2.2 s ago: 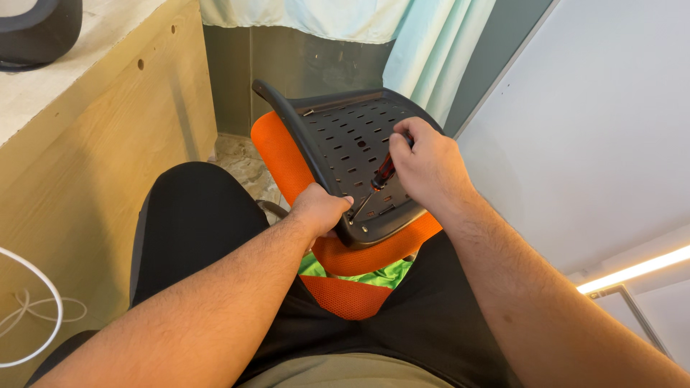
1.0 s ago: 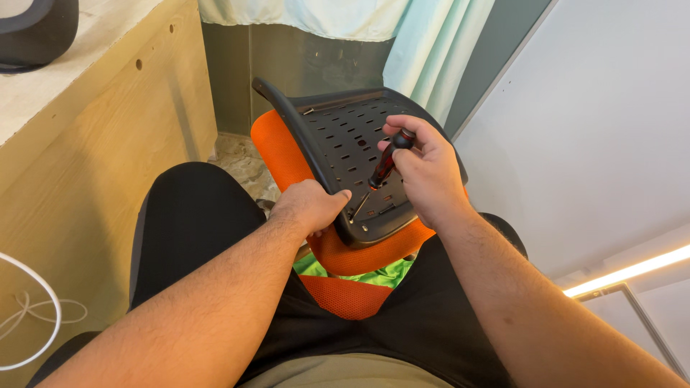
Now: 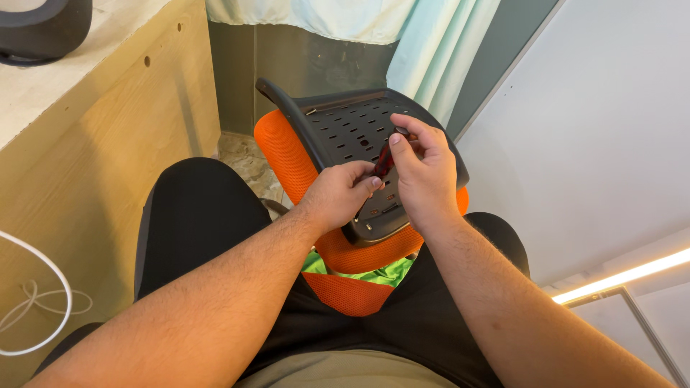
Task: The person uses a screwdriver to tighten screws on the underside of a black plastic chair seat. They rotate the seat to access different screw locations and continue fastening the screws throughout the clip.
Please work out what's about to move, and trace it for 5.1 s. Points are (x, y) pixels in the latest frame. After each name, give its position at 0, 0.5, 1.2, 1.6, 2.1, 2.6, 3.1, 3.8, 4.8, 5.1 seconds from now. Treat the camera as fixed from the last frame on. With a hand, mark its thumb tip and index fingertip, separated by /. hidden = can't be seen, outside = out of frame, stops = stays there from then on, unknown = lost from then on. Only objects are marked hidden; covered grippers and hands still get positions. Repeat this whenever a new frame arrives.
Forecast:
left hand: (377, 184)/(378, 176) (377, 187)/(380, 176) (372, 182)/(378, 175) (375, 185)/(376, 179) (370, 185)/(373, 177) (346, 192)/(327, 187) (342, 187)/(302, 161) (378, 193)/(375, 183) (378, 186)/(382, 180) (380, 195)/(377, 183)
right hand: (398, 135)/(395, 120) (408, 137)/(397, 119) (415, 141)/(401, 127) (414, 135)/(400, 124) (414, 138)/(397, 126) (389, 145)/(383, 127) (400, 144)/(386, 123) (402, 134)/(393, 120) (415, 133)/(400, 122) (413, 133)/(404, 123)

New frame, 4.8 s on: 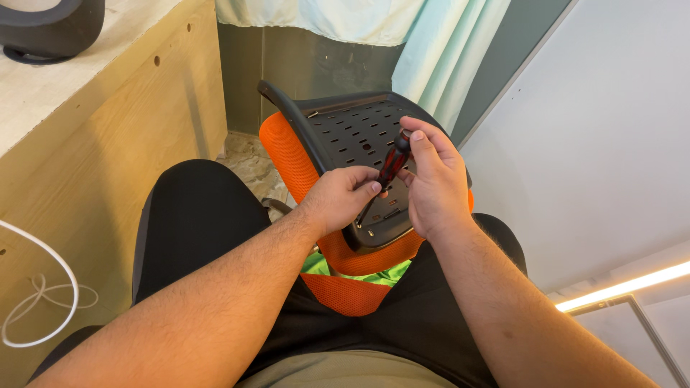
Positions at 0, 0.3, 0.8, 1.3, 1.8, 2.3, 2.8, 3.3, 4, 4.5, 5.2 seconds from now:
right hand: (420, 133)/(404, 122) (417, 134)/(409, 123) (422, 136)/(406, 132) (434, 135)/(407, 138) (432, 138)/(406, 142) (434, 137)/(404, 140) (432, 139)/(409, 145) (426, 140)/(410, 143) (415, 143)/(403, 145) (428, 140)/(399, 143) (426, 144)/(402, 144)

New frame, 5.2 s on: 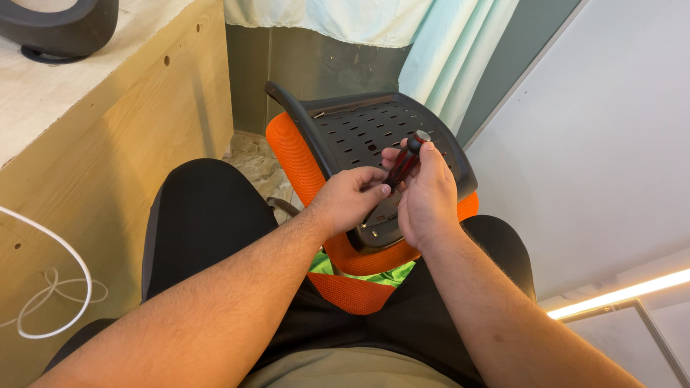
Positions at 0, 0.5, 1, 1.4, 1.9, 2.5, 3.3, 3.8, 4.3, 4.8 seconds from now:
right hand: (430, 146)/(405, 146) (417, 148)/(407, 147) (424, 147)/(412, 135) (423, 141)/(409, 129) (418, 139)/(416, 137) (417, 145)/(416, 136) (420, 141)/(410, 129) stops

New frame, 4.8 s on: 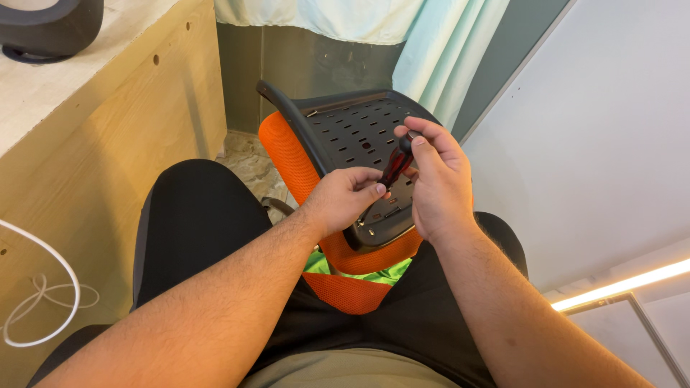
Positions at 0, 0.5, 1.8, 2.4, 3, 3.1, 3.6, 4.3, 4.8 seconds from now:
left hand: (385, 188)/(390, 180) (384, 190)/(389, 183) (384, 195)/(387, 181) (383, 198)/(385, 184) (385, 203)/(381, 189) (385, 189)/(391, 182) stops
right hand: (420, 139)/(409, 125) (422, 139)/(412, 126) (410, 143)/(406, 127) (406, 143)/(400, 122) (405, 145)/(403, 123) (414, 145)/(409, 122) (418, 144)/(410, 122) (421, 136)/(412, 119) (427, 136)/(416, 121)

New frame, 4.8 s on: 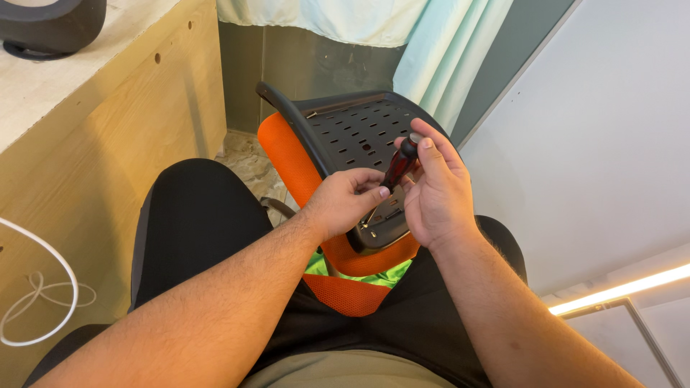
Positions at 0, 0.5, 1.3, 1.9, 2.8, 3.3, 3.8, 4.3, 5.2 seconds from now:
red and black screwdriver: (396, 172) (396, 173) (396, 173) (397, 175) (392, 180) (392, 189) (402, 199) (401, 200) (402, 204)
left hand: (385, 193)/(388, 181) (387, 194)/(389, 184) (388, 192)/(394, 182) (392, 197)/(394, 187) (369, 226)/(355, 219) (350, 218)/(349, 214) (356, 209)/(359, 210) (362, 239)/(362, 237) (340, 188)/(314, 186)
right hand: (428, 139)/(417, 124) (421, 144)/(414, 133) (431, 145)/(409, 140) (437, 144)/(412, 141) (410, 160)/(412, 129) (407, 174)/(414, 149) (417, 182)/(427, 162) (414, 186)/(421, 169) (415, 196)/(435, 171)

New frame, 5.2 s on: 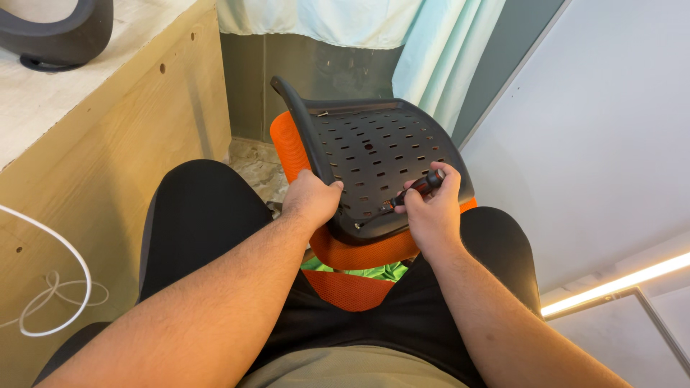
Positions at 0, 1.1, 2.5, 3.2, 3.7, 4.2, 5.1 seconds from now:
red and black screwdriver: (400, 199) (399, 202) (395, 190) stops
left hand: (338, 185)/(313, 184) (339, 188)/(317, 188) (389, 204)/(385, 193) (390, 206)/(390, 186) (392, 208)/(388, 191) (391, 207)/(388, 191) (392, 202)/(393, 188)
right hand: (412, 190)/(432, 165) (409, 189)/(426, 170) (413, 167)/(410, 144) (418, 164)/(414, 149) (409, 166)/(405, 151) (411, 166)/(404, 150) (411, 167)/(401, 155)

